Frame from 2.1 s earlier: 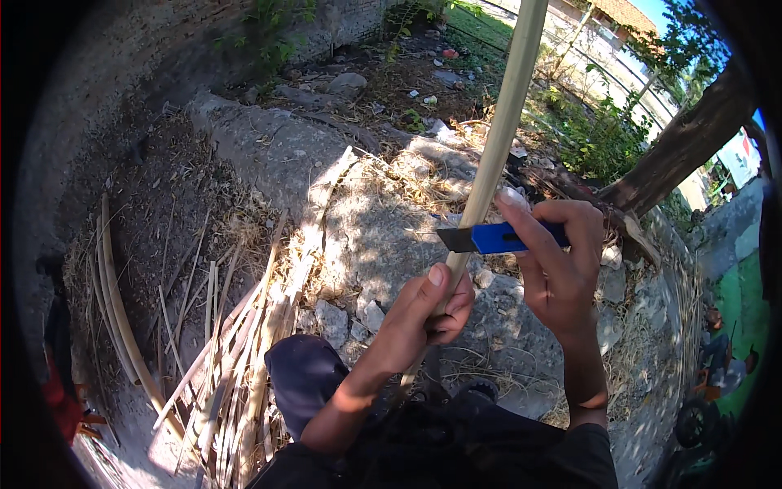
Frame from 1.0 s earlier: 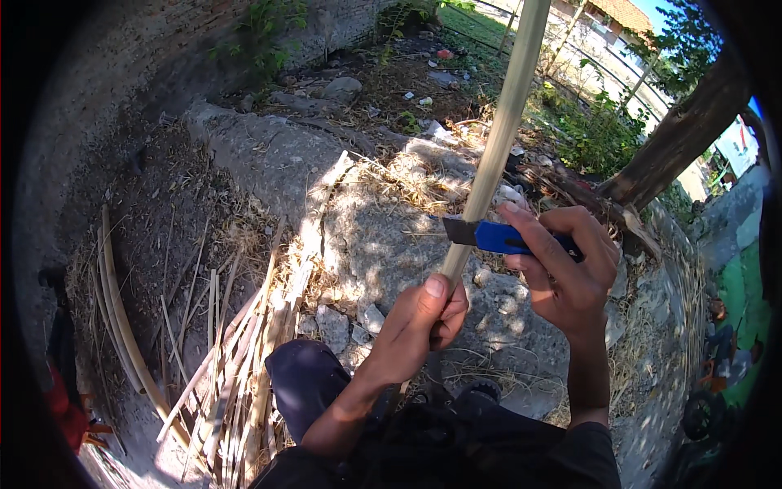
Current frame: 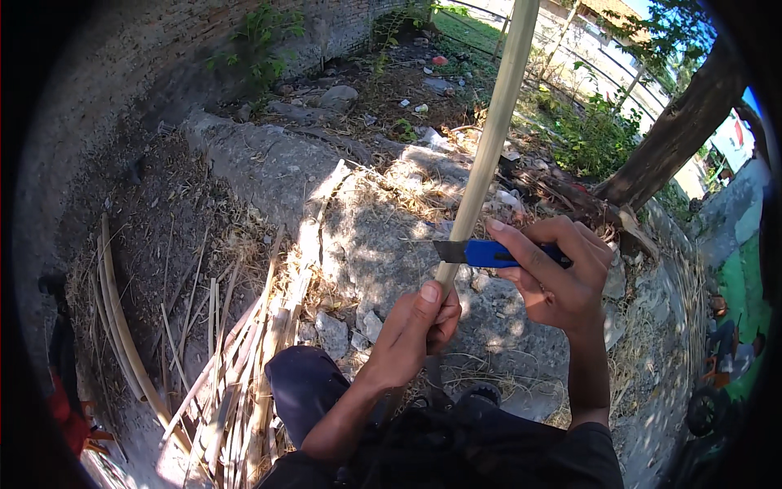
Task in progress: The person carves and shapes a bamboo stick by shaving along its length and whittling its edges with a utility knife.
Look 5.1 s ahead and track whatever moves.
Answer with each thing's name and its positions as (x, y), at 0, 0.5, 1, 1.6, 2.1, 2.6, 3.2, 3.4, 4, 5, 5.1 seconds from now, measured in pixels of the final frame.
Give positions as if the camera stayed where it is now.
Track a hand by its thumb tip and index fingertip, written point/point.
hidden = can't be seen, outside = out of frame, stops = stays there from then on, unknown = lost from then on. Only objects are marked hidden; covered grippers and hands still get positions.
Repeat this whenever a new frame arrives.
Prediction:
flat bamboo stick: (472, 210) (468, 239) (477, 242) (473, 240) (465, 243) (452, 239) (442, 211) (444, 212) (448, 210) (472, 241) (467, 243)
blue utility knife: (495, 253) (515, 224) (544, 188) (553, 149) (571, 106) (516, 168) (470, 254) (472, 253) (479, 235) (592, 58) (608, 44)
left hand: (428, 278)/(440, 326) (434, 279)/(443, 327) (442, 283)/(446, 327) (445, 283)/(447, 324) (449, 283)/(451, 304) (431, 274)/(442, 309) (393, 264)/(433, 312) (402, 263)/(430, 313) (408, 262)/(428, 316) (441, 274)/(447, 319) (440, 272)/(446, 318)
right hand: (498, 272)/(500, 220) (508, 251)/(515, 197) (532, 216)/(544, 164) (561, 165)/(564, 114) (579, 137)/(578, 88) (535, 177)/(528, 132) (481, 278)/(468, 228) (485, 276)/(474, 227) (484, 255)/(481, 206) (590, 80)/(591, 51) (610, 63)/(611, 43)

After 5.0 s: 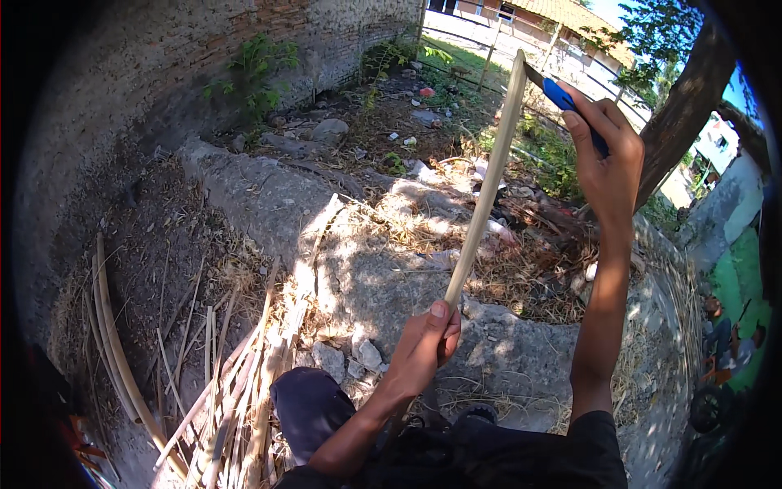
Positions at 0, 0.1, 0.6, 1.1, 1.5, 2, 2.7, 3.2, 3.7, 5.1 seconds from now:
flat bamboo stick: (462, 269) (457, 271) (434, 267) (442, 265) (444, 260) (453, 255) (459, 275) (469, 285) (416, 273) (346, 309)
blue utility knife: (563, 100) (579, 84) (479, 256) (467, 291) (470, 285) (480, 271) (506, 227) (575, 85) (460, 252) (471, 327)
left hand: (436, 298)/(442, 339) (434, 296)/(441, 338) (412, 283)/(432, 322) (418, 291)/(439, 326) (419, 292)/(438, 328) (426, 295)/(438, 329) (437, 300)/(446, 335) (452, 303)/(458, 336) (419, 283)/(433, 288) (238, 278)/(281, 288)
right hand: (561, 120)/(562, 94) (580, 102)/(581, 82) (471, 271)/(483, 239) (475, 307)/(471, 270) (472, 303)/(473, 263) (478, 289)/(483, 247) (501, 247)/(511, 207) (576, 97)/(581, 86) (464, 253)/(446, 263) (475, 352)/(467, 347)

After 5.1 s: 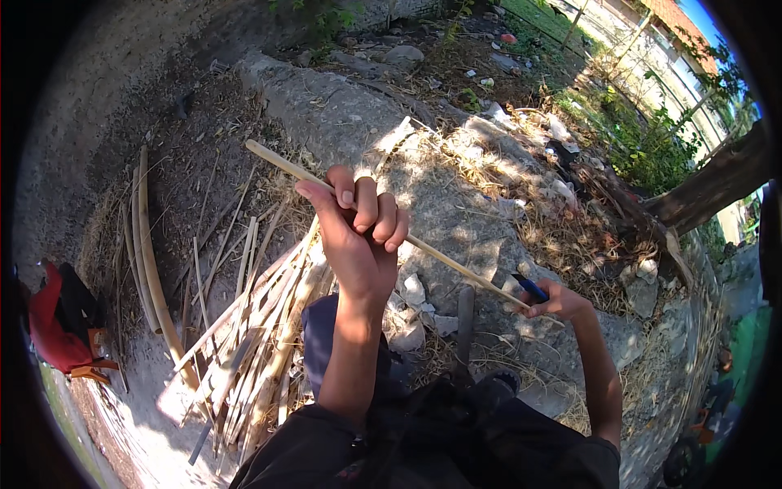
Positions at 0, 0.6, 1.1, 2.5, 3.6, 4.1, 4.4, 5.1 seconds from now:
flat bamboo stick: (413, 241) (434, 254) (518, 209) (395, 240) (502, 181) (443, 180) (419, 190) (376, 225)
blue utility knife: (530, 289) (552, 290) (582, 286) (534, 265) (529, 243) (511, 256) (510, 279) (490, 300)
left hand: (295, 186)/(348, 204) (276, 185)/(327, 202) (250, 185)/(291, 201) (277, 175)/(301, 227) (446, 176)/(450, 167) (448, 183)/(444, 166) (398, 178)/(417, 164) (304, 176)/(342, 210)
right hand: (528, 317)/(519, 308) (553, 318)/(545, 309) (571, 308)/(572, 300) (513, 280)/(525, 267) (508, 259)/(513, 251) (505, 272)/(489, 272) (515, 291)/(495, 295) (488, 313)/(474, 327)

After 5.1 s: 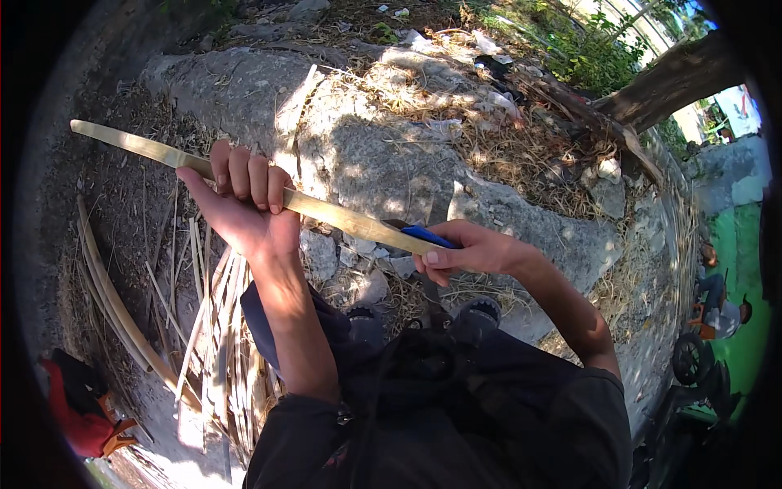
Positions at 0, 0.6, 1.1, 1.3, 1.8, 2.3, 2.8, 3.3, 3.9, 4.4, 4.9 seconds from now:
flat bamboo stick: (263, 191) (239, 194) (293, 195) (338, 201) (510, 82) (433, 45) (321, 153) (419, 303) (405, 297) (391, 301) (403, 287)
blue utility knife: (426, 236) (470, 222) (508, 200) (535, 201) (564, 179) (496, 129) (472, 163) (486, 149) (488, 268) (438, 283) (433, 284)
left hand: (178, 168)/(222, 188) (190, 151)/(202, 201) (172, 165)/(182, 205) (154, 175)/(177, 222) (134, 190)/(156, 223) (419, 157)/(392, 125) (414, 189)/(400, 166) (432, 287)/(420, 296) (404, 290)/(416, 310) (431, 331)/(402, 295) (420, 303)/(407, 277)
right hand: (426, 251)/(418, 269) (455, 239)/(458, 237) (504, 214)/(507, 212) (530, 212)/(530, 208) (555, 195)/(556, 188) (487, 135)/(473, 164) (452, 176)/(454, 206) (467, 199)/(453, 208) (470, 288)/(470, 247) (426, 305)/(424, 259) (426, 299)/(425, 255)

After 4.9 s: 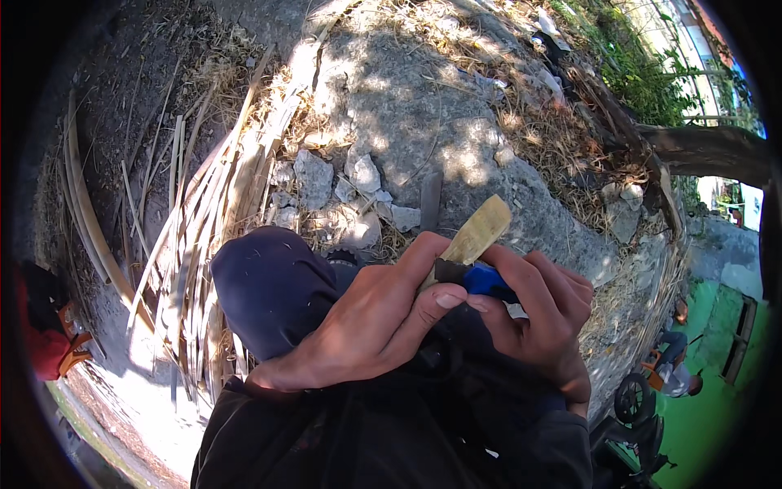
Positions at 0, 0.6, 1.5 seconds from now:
flat bamboo stick: (442, 271) (441, 273) (423, 288)
left hand: (462, 300)/(448, 258) (457, 303)/(439, 244) (472, 329)/(444, 268)
right hand: (465, 294)/(487, 240) (465, 294)/(481, 237) (458, 311)/(480, 262)

